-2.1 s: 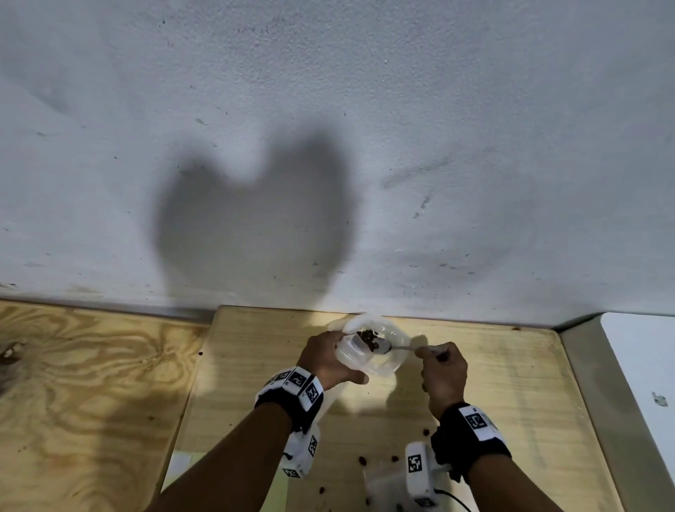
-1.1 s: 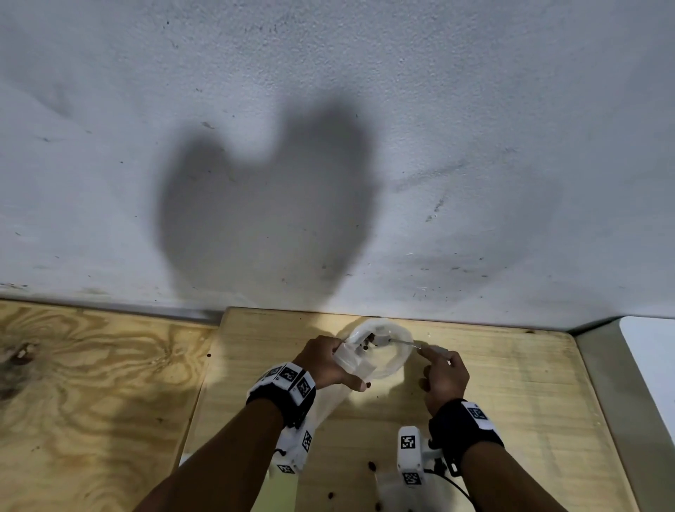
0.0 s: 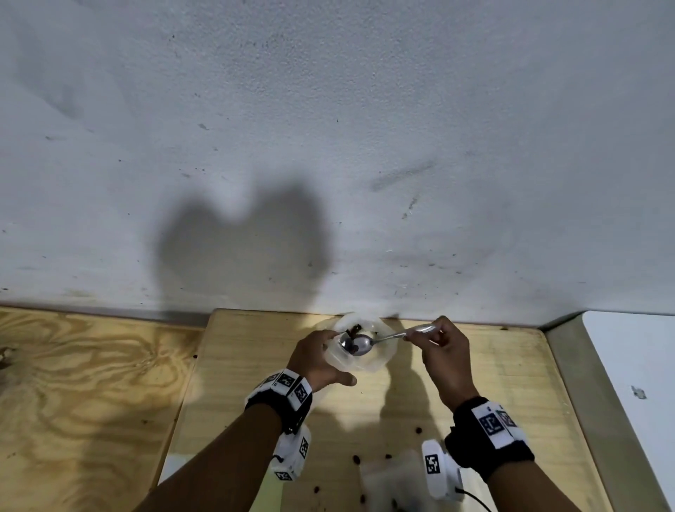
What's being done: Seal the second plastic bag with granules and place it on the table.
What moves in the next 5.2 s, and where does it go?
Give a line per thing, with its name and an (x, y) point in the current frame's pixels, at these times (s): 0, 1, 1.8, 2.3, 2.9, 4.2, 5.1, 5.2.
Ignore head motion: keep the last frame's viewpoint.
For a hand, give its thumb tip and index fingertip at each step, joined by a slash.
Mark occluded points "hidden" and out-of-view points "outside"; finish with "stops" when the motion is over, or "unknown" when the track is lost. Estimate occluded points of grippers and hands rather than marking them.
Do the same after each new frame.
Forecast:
metal spoon: (392, 336) (399, 338) (404, 344) (399, 349) (379, 349) (396, 334) (398, 353) (393, 353)
small clear zip bag: (334, 364) (330, 374) (328, 376) (332, 374) (343, 365) (325, 372) stops
left hand: (358, 382)/(335, 334) (359, 366)/(342, 346) (357, 368)/(335, 330) (360, 377)/(339, 332) (359, 393)/(347, 341) (354, 372)/(333, 337) (355, 369)/(341, 345) (355, 370)/(342, 345)
right hand: (411, 334)/(427, 341) (401, 347)/(402, 347) (408, 349)/(419, 357) (413, 355)/(423, 362) (383, 353)/(397, 365) (417, 341)/(433, 346) (414, 352)/(424, 363) (408, 355)/(418, 363)

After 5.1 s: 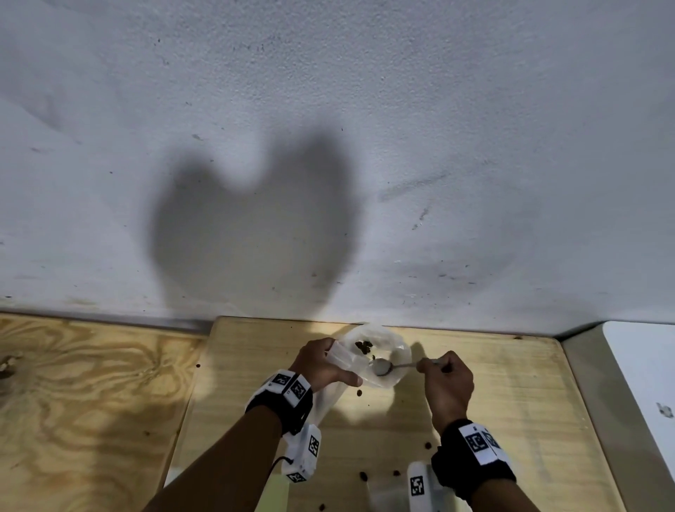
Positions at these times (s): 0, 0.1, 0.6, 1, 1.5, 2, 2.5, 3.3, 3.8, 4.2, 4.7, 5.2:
metal spoon: (406, 365) (401, 364) (395, 354) (406, 356) (390, 341) (419, 330) (399, 359) stops
small clear zip bag: (333, 389) (332, 390) (329, 390) (326, 388) (329, 388) (331, 387) (320, 391) (349, 417) (372, 443) (398, 483) outside outside
left hand: (362, 383)/(346, 356) (362, 385)/(348, 356) (358, 384)/(344, 356) (359, 382)/(339, 342) (362, 385)/(341, 340) (363, 386)/(338, 343) (354, 388)/(339, 335) (347, 371)/(334, 384) (372, 406)/(373, 410) (382, 449)/(393, 459) outside outside
right hand: (423, 364)/(434, 376) (417, 367)/(427, 376) (411, 364)/(425, 371) (429, 365)/(446, 374) (405, 342)/(427, 348) (437, 329)/(442, 323) (423, 355)/(421, 342) (368, 385)/(392, 359) (395, 424)/(416, 443) (448, 478)/(466, 490) outside outside

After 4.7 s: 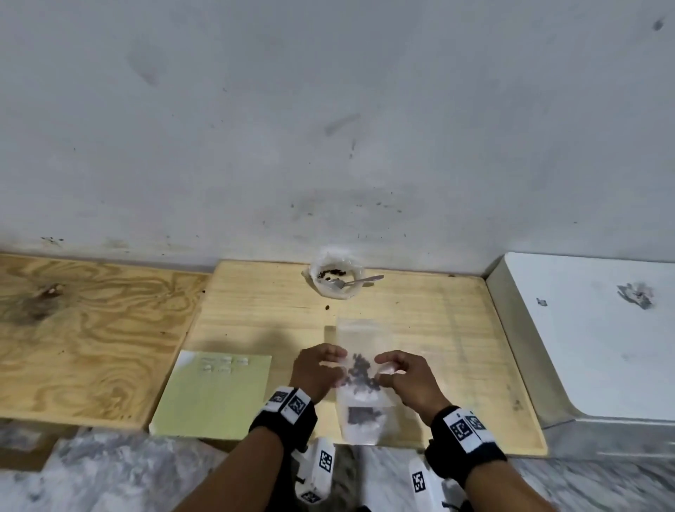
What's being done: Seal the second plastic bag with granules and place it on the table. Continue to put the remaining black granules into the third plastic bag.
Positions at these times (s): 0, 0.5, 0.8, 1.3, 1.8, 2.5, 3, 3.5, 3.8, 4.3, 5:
small clear zip bag: (361, 364) (356, 394) (349, 379) stops
small clear zip bag: hidden (427, 371) (427, 371) (426, 374) (432, 348) (319, 303) (305, 270) (322, 253) (325, 249) (330, 250) (317, 259)
left hand: (341, 374)/(344, 356) (346, 403)/(345, 392) (377, 366)/(377, 363) (421, 372)/(414, 375) (417, 348)/(417, 341) (326, 292)/(332, 280) (303, 258)/(301, 264) (320, 250)/(307, 261) (337, 278)/(326, 222) (328, 277)/(332, 225) (333, 280)/(330, 246)
right hand: (379, 379)/(376, 364) (376, 407)/(373, 387) (431, 384)/(435, 373) (442, 393)/(451, 393) (452, 371)/(454, 363) (351, 313)/(343, 304) (304, 273)/(308, 272) (338, 251)/(342, 250) (352, 253)/(336, 251) (341, 257)/(331, 243) (321, 262)/(328, 264)

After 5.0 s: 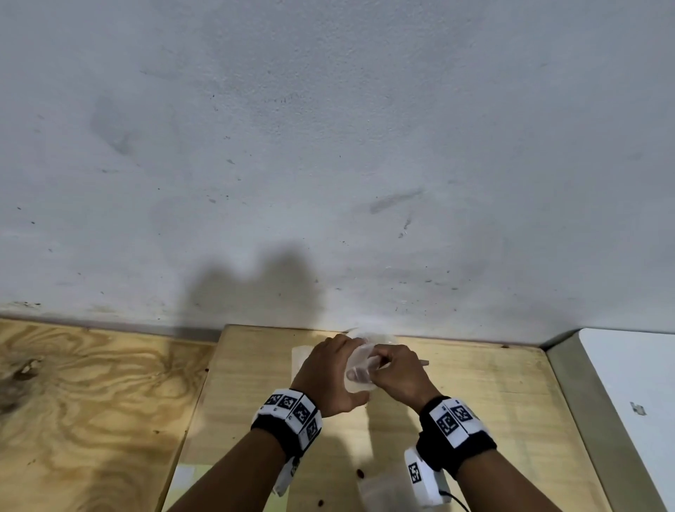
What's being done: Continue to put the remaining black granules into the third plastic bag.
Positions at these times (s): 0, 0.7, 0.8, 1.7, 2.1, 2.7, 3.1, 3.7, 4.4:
metal spoon: (406, 362) (394, 360) (394, 356) (400, 345) (402, 351) (395, 353) (407, 350) (399, 361) (389, 361)
small clear zip bag: (353, 369) (329, 383) (333, 383) (338, 381) stops
left hand: (373, 395)/(366, 340) (356, 379)/(339, 353) (360, 376)/(345, 357) (365, 372)/(351, 352) (368, 375)/(352, 352) (366, 381)/(351, 363) (367, 370)/(350, 360) (367, 377)/(350, 350) (363, 384)/(347, 348)
right hand: (357, 372)/(366, 371) (403, 363)/(412, 367) (403, 361)/(411, 366) (401, 359)/(406, 359) (404, 363)/(412, 370) (396, 366)/(403, 371) (407, 363)/(413, 368) (408, 370)/(419, 380) (400, 378)/(414, 381)

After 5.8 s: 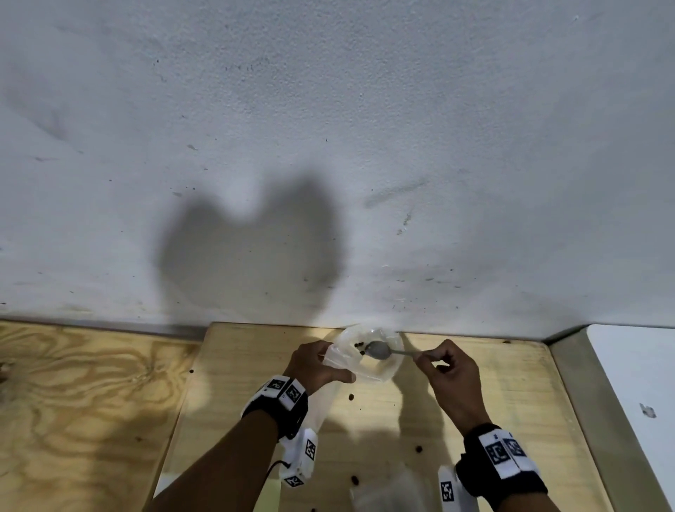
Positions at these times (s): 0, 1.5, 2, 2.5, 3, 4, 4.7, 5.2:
metal spoon: (406, 353) (380, 371) (387, 368) (402, 359) (382, 355) (386, 364) (370, 376) (376, 375)
small clear zip bag: (325, 393) (343, 386) (335, 379) (321, 388) (323, 393) (326, 392) (348, 392) (343, 386)
left hand: (356, 380)/(342, 356) (355, 410)/(350, 360) (352, 399)/(339, 356) (348, 382)/(335, 348) (351, 386)/(339, 353) (351, 380)/(340, 353) (362, 412)/(356, 367) (358, 407)/(349, 365)
right hand: (419, 356)/(433, 366) (386, 379)/(397, 389) (397, 378)/(410, 385) (424, 368)/(436, 376) (396, 359)/(412, 368) (397, 374)/(411, 390) (378, 387)/(397, 403) (384, 387)/(403, 399)

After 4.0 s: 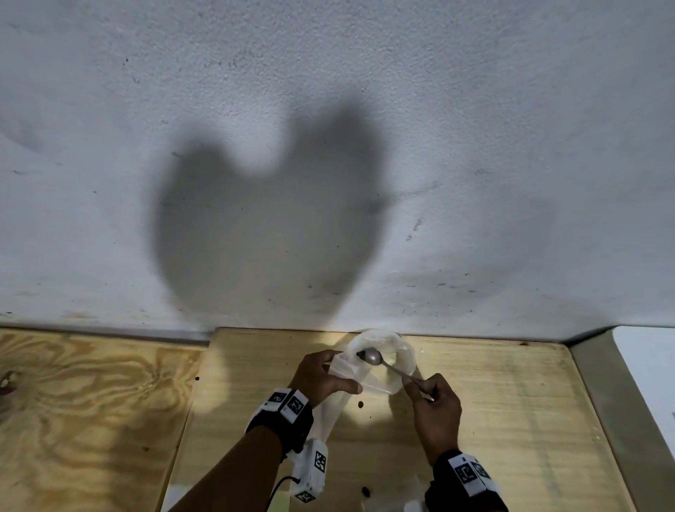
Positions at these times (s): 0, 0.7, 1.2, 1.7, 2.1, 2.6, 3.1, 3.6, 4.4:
metal spoon: (397, 371) (380, 383) (386, 382) (406, 370) (413, 372) (411, 369) (411, 366) (412, 375) (413, 374)
small clear zip bag: (333, 401) (357, 401) (352, 395) (340, 410) (342, 426) (334, 438) (329, 431) (338, 412) (338, 411)
round clear plastic granule container: (381, 361) (381, 361) (381, 361) (381, 361) (388, 369) (383, 377) (379, 370) (383, 359) (383, 359)
left hand: (359, 389)/(348, 359) (371, 423)/(364, 374) (367, 417)/(357, 372) (366, 391)/(353, 363) (374, 410)/(361, 374) (362, 435)/(356, 397) (357, 425)/(354, 394) (362, 395)/(352, 369) (367, 394)/(354, 358)
right hand: (408, 381)/(422, 399) (388, 394)/(408, 412) (394, 395)/(414, 408) (417, 381)/(425, 388) (422, 380)/(427, 393) (419, 382)/(420, 388) (423, 388)/(421, 387) (422, 387)/(440, 408) (425, 380)/(442, 398)

